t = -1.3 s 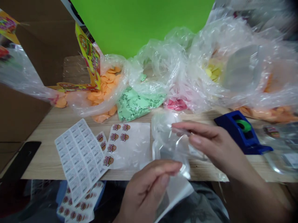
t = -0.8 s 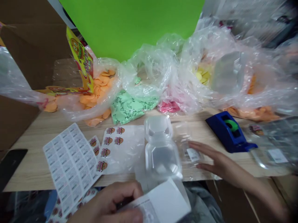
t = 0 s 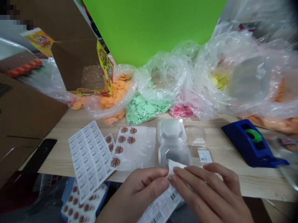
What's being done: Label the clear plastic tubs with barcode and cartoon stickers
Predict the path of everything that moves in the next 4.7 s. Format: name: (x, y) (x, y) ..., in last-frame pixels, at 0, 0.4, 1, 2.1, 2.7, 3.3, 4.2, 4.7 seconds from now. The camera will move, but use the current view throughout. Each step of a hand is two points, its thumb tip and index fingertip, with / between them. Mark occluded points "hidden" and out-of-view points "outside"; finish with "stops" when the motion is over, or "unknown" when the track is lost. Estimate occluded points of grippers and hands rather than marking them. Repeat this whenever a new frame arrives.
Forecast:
barcode sticker sheet: (164, 199) (169, 198) (180, 206) (187, 203) (163, 192) (156, 189) (168, 200) (175, 206)
clear plastic clamshell tub: (173, 144) (173, 144) (173, 147) (247, 129) (201, 143) stops
clear plastic clamshell tub: hidden hidden hidden (175, 145) (175, 145) (175, 145) (174, 149) (185, 137)
white barcode sticker: hidden hidden (176, 161) hidden (208, 155) stops
white barcode sticker: hidden hidden hidden hidden hidden hidden (176, 155) (190, 135)
left hand: (170, 177)/(179, 189) (163, 181)/(160, 193) (163, 195)/(167, 206) (173, 190)/(177, 201) (168, 159)/(166, 168) (151, 162)/(150, 169) (159, 192)/(161, 198) (165, 201)/(163, 207)
right hand: (188, 190)/(170, 183) (198, 194)/(198, 200) (183, 154)/(180, 149) (249, 139)/(231, 111) (202, 209)/(189, 186) (213, 178)/(204, 184) (179, 177)/(174, 149) (188, 141)/(179, 130)

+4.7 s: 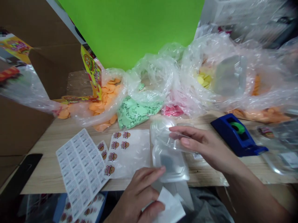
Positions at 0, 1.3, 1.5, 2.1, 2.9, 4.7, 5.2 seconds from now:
barcode sticker sheet: (170, 208) (147, 197) (147, 197) (164, 209) (163, 213) (174, 193) (163, 193)
clear plastic clamshell tub: (175, 138) (192, 144) (192, 144) (192, 144) (192, 144) hidden hidden
clear plastic clamshell tub: (168, 156) (168, 156) (168, 156) (166, 150) (168, 148) (187, 136) (187, 136)
white barcode sticker: (177, 136) (197, 152) (197, 152) hidden hidden hidden hidden
white barcode sticker: hidden hidden hidden (170, 161) (170, 145) (196, 152) (196, 152)
left hand: (160, 204)/(159, 210) (145, 162)/(144, 173) (142, 163)/(140, 176) (159, 201)/(158, 206) (157, 216)/(159, 221) (168, 193)/(159, 212) (160, 203)/(169, 214)
right hand: (177, 141)/(168, 131) (179, 198)/(169, 193) (186, 206)/(177, 216) (173, 154)/(172, 157) (167, 155)/(160, 143) (200, 202)/(192, 189) (165, 200)/(158, 186)

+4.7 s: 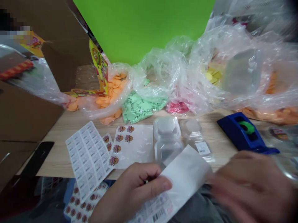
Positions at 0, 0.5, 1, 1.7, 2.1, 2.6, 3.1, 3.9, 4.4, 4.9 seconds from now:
barcode sticker sheet: (175, 185) (164, 184) (164, 181) (167, 187) (172, 193) (178, 199) (179, 205) (179, 193) (156, 181) (149, 182)
clear plastic clamshell tub: (168, 141) (168, 141) (168, 141) (168, 141) (168, 141) (167, 144) (170, 142) (197, 139) (190, 139) (190, 139)
white barcode sticker: hidden hidden hidden hidden (175, 154) (171, 157) (173, 144) (206, 145) (203, 147) (199, 150)
left hand: (169, 184)/(159, 201) (161, 193)/(169, 204) (161, 187)/(169, 198) (164, 176)/(162, 187) unknown
right hand: (201, 194)/(194, 181) (166, 190)/(160, 176) (167, 181)/(163, 178) unknown

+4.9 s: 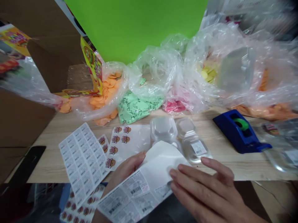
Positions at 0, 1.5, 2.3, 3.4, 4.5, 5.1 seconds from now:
barcode sticker sheet: (147, 185) (143, 183) (145, 184) (145, 187) (165, 190) (161, 186)
white barcode sticker: hidden hidden hidden hidden (136, 213) (144, 180)
left hand: (154, 170)/(161, 163) (148, 156)/(147, 165) (144, 187)/(153, 168) (124, 192)/(135, 165) (147, 170)/(148, 153) (145, 167)/(145, 151)
right hand: (187, 194)/(170, 188) (161, 192)/(148, 191) (148, 175)/(143, 170) (162, 197)/(154, 197) (167, 218)/outside (168, 192)/(148, 197)

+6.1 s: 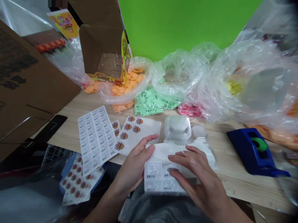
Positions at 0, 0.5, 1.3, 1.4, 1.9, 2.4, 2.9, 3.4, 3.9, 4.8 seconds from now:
barcode sticker sheet: (170, 169) (193, 199) (184, 189) (183, 187) (181, 190) (188, 189) (191, 188) (187, 189) (184, 187) (186, 160)
clear plastic clamshell tub: (177, 135) (177, 135) (179, 136) (180, 137) (183, 135) (220, 129) (207, 130) (207, 130) (207, 130) hidden
clear plastic clamshell tub: hidden hidden hidden hidden hidden (179, 141) (179, 141) (179, 140) (181, 136) (208, 133)
white barcode sticker: hidden hidden (180, 146) (182, 146) (185, 140) (223, 142) hidden hidden hidden hidden
white barcode sticker: hidden hidden (173, 122) (176, 119) (193, 105) (248, 102) (196, 146) (182, 148) (184, 137) hidden
left hand: (158, 146)/(158, 137) (162, 179)/(171, 185) (164, 173)/(172, 174) (164, 172)/(173, 174) (162, 178)/(169, 177) (173, 172)/(179, 175) (165, 181)/(172, 185) (169, 173)/(175, 174) (165, 182)/(173, 183) (170, 137)/(169, 141)

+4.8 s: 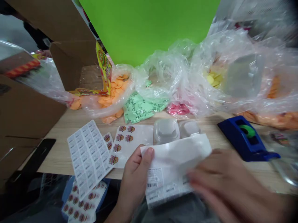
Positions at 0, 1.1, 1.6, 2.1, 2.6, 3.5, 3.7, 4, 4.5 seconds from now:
barcode sticker sheet: (172, 168) (176, 199) (186, 192) (180, 196) (185, 197) (193, 185) (191, 184) (192, 188) (181, 159)
clear plastic clamshell tub: (167, 133) (167, 133) (168, 145) (167, 144) (168, 139) (170, 139) (230, 100) (196, 143) (194, 124)
white barcode sticker: hidden hidden (170, 155) (169, 151) (171, 134) (220, 100) (233, 91) hidden hidden
left hand: (153, 147)/(155, 150) (160, 177)/(170, 176) (157, 184)/(165, 191) (155, 191)/(165, 189) (167, 187)/(172, 186) (176, 175)/(183, 171) (170, 171)/(173, 175) (164, 168)/(169, 175) (153, 176)/(147, 143)

